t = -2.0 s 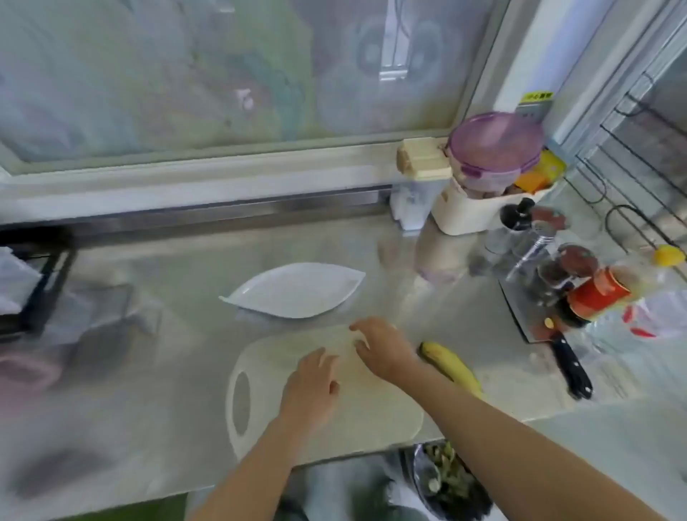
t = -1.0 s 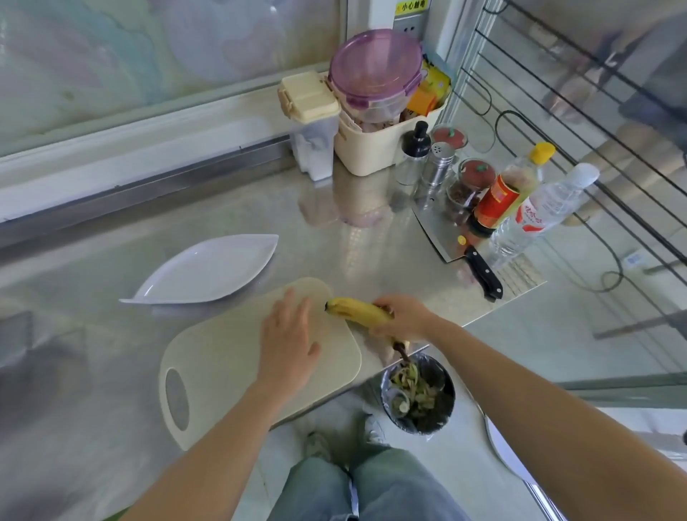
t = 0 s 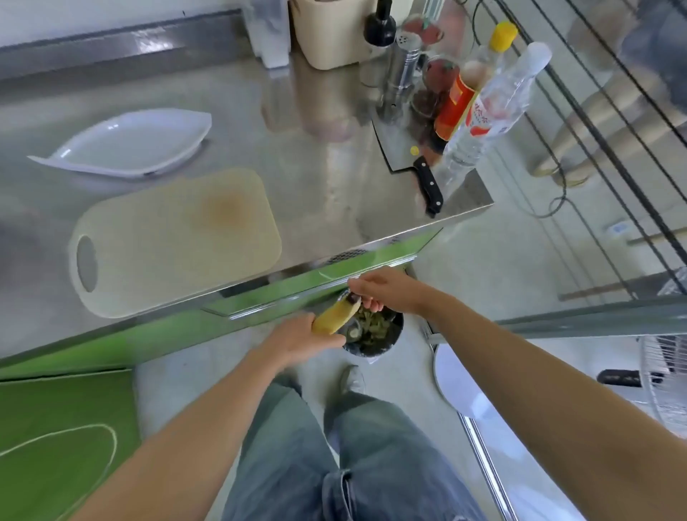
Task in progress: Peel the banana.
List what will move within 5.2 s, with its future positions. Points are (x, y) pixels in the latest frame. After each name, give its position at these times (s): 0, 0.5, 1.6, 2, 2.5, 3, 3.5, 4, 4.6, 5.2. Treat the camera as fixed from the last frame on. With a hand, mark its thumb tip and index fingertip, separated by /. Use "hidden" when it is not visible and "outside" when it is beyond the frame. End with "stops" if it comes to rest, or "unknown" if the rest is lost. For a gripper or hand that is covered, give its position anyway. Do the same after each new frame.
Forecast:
banana: (335, 316) (357, 325) (318, 246) (310, 223) (304, 217) (261, 183) (218, 172) (233, 172) (243, 163) (261, 154)
left hand: (344, 340)/(323, 338) (366, 344)/(354, 344) (336, 261)/(317, 267) (320, 230)/(302, 241) (315, 227)/(293, 237) (278, 193)/(266, 211) (232, 168)/(242, 183) (258, 181)/(245, 189) (259, 174)/(239, 180) (281, 173)/(258, 172)
right hand: (349, 282)/(362, 303) (389, 282)/(400, 303) (363, 199)/(352, 235) (329, 198)/(334, 214) (333, 207)/(333, 210) (296, 184)/(298, 183) (313, 174)/(310, 175) (255, 138)/(268, 147) (294, 154)/(299, 159) (291, 123)/(298, 156)

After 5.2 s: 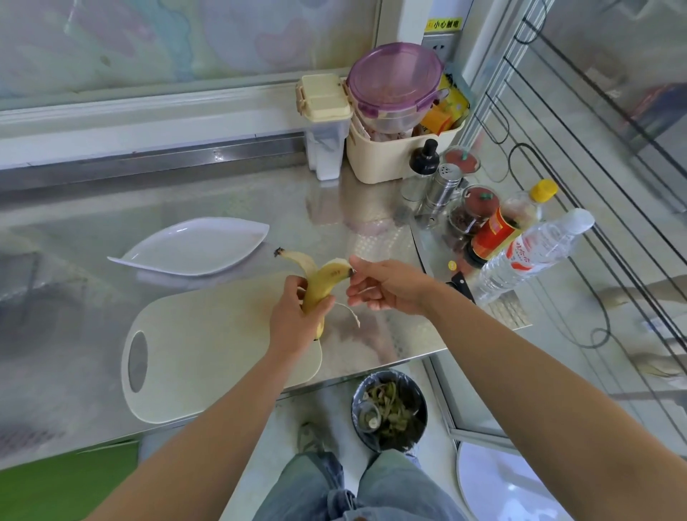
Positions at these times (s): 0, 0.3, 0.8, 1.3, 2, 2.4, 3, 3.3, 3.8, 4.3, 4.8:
banana: (320, 288) (327, 284) (324, 283) (326, 284) (290, 263) (305, 271) (336, 290) (347, 305) (346, 292) (368, 274) (388, 261)
banana peel: hidden hidden hidden hidden hidden hidden hidden hidden hidden (355, 316) (361, 298)
left hand: (332, 295)/(310, 291) (340, 291)/(316, 291) (338, 291)/(316, 290) (339, 292)/(316, 291) (291, 263)/(298, 268) (298, 266)/(305, 275) (321, 287)/(321, 286) (333, 298)/(336, 295) (324, 278)/(323, 288) (342, 272)/(341, 281) (330, 278)/(339, 282)
right hand: (348, 259)/(351, 285) (356, 262)/(350, 277) (349, 266)/(350, 275) (348, 266)/(349, 272) (358, 304)/(364, 312) (374, 268)/(363, 268) (361, 263)/(362, 271) (371, 255)/(371, 272) (358, 294)/(357, 299) (360, 265)/(371, 265) (392, 258)/(396, 251)

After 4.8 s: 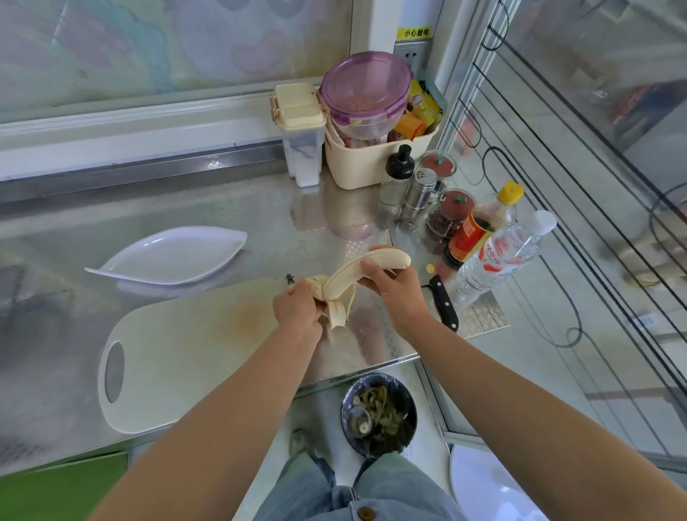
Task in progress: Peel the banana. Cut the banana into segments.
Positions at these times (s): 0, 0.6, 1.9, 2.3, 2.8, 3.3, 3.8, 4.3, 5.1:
banana: (361, 265) (375, 256) (361, 271) (343, 283) (321, 298) (237, 313) (208, 327) (204, 334) (192, 347)
banana peel: (335, 303) (336, 291) (353, 310) stops
cleaver with black handle: (423, 271) (423, 271) (423, 271) (422, 271) (413, 262) (297, 282) (249, 311) (211, 326) (201, 329)
left hand: (304, 284)/(313, 287) (320, 275)/(325, 280) (354, 278)/(357, 283) (343, 291)/(346, 299) (323, 309)/(325, 313) (232, 324)/(232, 333) (198, 351)/(187, 336) (193, 351)/(188, 344) (192, 350)/(186, 350)
right hand: (362, 263)/(367, 255) (383, 251)/(383, 247) (361, 263)/(362, 264) (425, 289)/(436, 274) (415, 283)/(420, 281) (308, 310)/(307, 309) (262, 328)/(275, 340) (230, 337)/(242, 341) (220, 343)/(225, 339)

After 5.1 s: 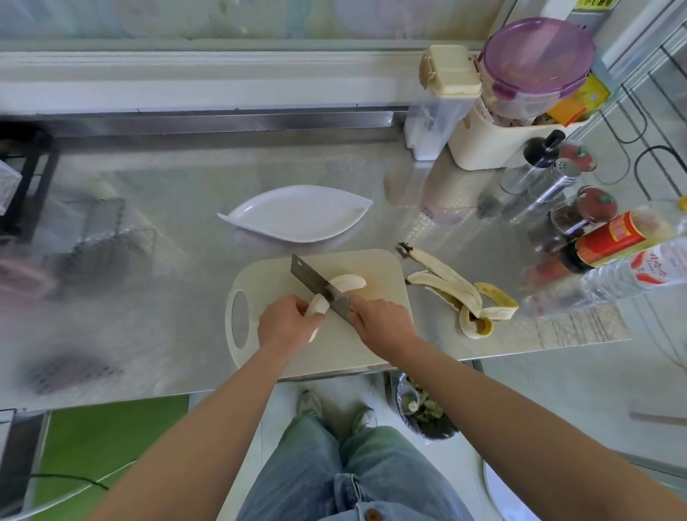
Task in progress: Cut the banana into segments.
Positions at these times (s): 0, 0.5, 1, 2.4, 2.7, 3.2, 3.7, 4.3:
banana: (318, 308) (303, 311) (305, 313) (298, 313) (298, 309) (336, 285) (346, 277) (347, 286)
cleaver with black handle: (330, 292) (325, 293) (317, 294) (301, 297) (307, 296) (375, 268) (397, 263) (373, 278)
left hand: (319, 312)/(310, 310) (300, 309)/(293, 305) (304, 307)/(297, 310) (304, 305)/(300, 312) (304, 305)/(302, 317) (322, 290)/(310, 274) (350, 276)/(341, 282) (350, 280)/(343, 291)
right hand: (352, 309)/(352, 305) (342, 309)/(356, 318) (333, 307)/(343, 316) (324, 321)/(325, 316) (322, 311)/(331, 318) (378, 280)/(383, 294) (399, 279)/(406, 294) (383, 297)/(397, 308)

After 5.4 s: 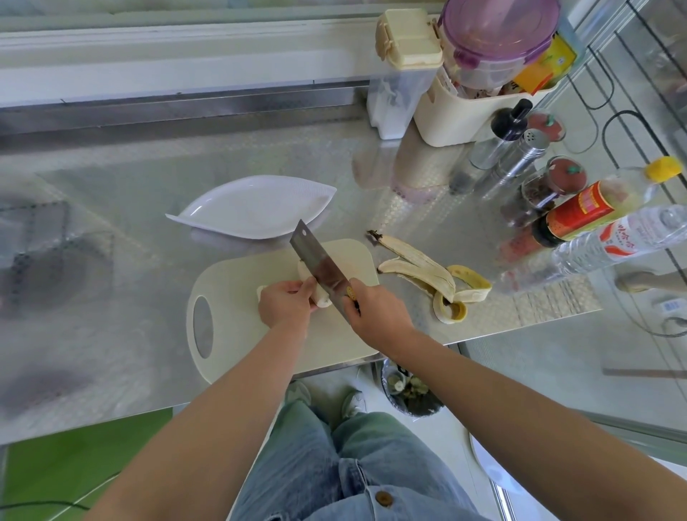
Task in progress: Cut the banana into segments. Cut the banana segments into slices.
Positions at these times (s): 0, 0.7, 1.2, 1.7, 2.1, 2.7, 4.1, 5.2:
banana: (312, 285) (311, 284) (313, 286) (330, 281) (330, 281) (321, 290) (273, 284) (230, 319)
cleaver with black handle: (330, 275) (315, 272) (327, 276) (355, 262) (366, 263) (364, 256) (271, 295) (214, 280)
left hand: (314, 278)/(310, 285) (314, 279)/(311, 285) (311, 274)/(308, 281) (289, 288)/(278, 290) (303, 291)/(310, 264) (321, 275)/(320, 275) (247, 285)/(268, 294) (180, 263)/(196, 279)
right hand: (346, 293)/(356, 300) (334, 296)/(341, 296) (339, 296)/(352, 302) (363, 277)/(375, 293) (371, 277)/(379, 291) (365, 272)/(371, 287) (306, 314)/(298, 292) (238, 319)/(225, 277)

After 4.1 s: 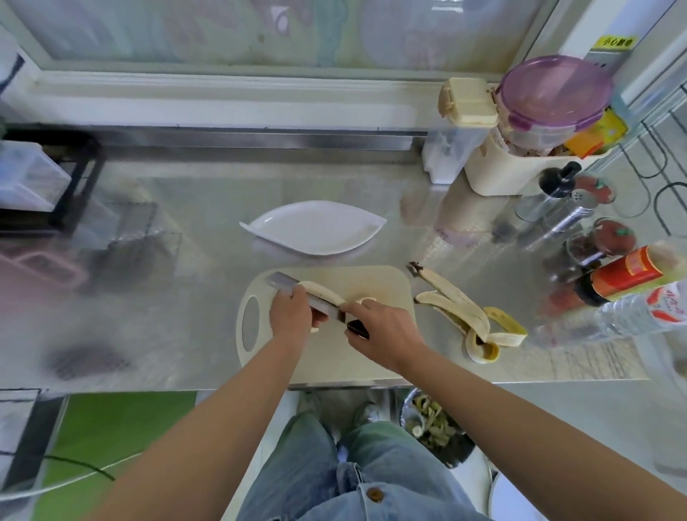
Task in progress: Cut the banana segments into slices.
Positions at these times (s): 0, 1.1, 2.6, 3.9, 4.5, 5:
banana: (321, 292) (282, 315) (367, 319) (378, 320) stops
cleaver with black handle: (317, 303) (274, 279) (399, 293) (387, 301) (379, 304) (381, 300)
left hand: (297, 290)/(314, 302) (249, 261)/(259, 277) (353, 329)/(357, 314) (365, 334)/(374, 322) stops
right hand: (345, 325)/(340, 305) (288, 316)/(283, 279) (410, 312)/(425, 328) (403, 316)/(412, 325) (398, 326)/(400, 328) (398, 317)/(406, 326)

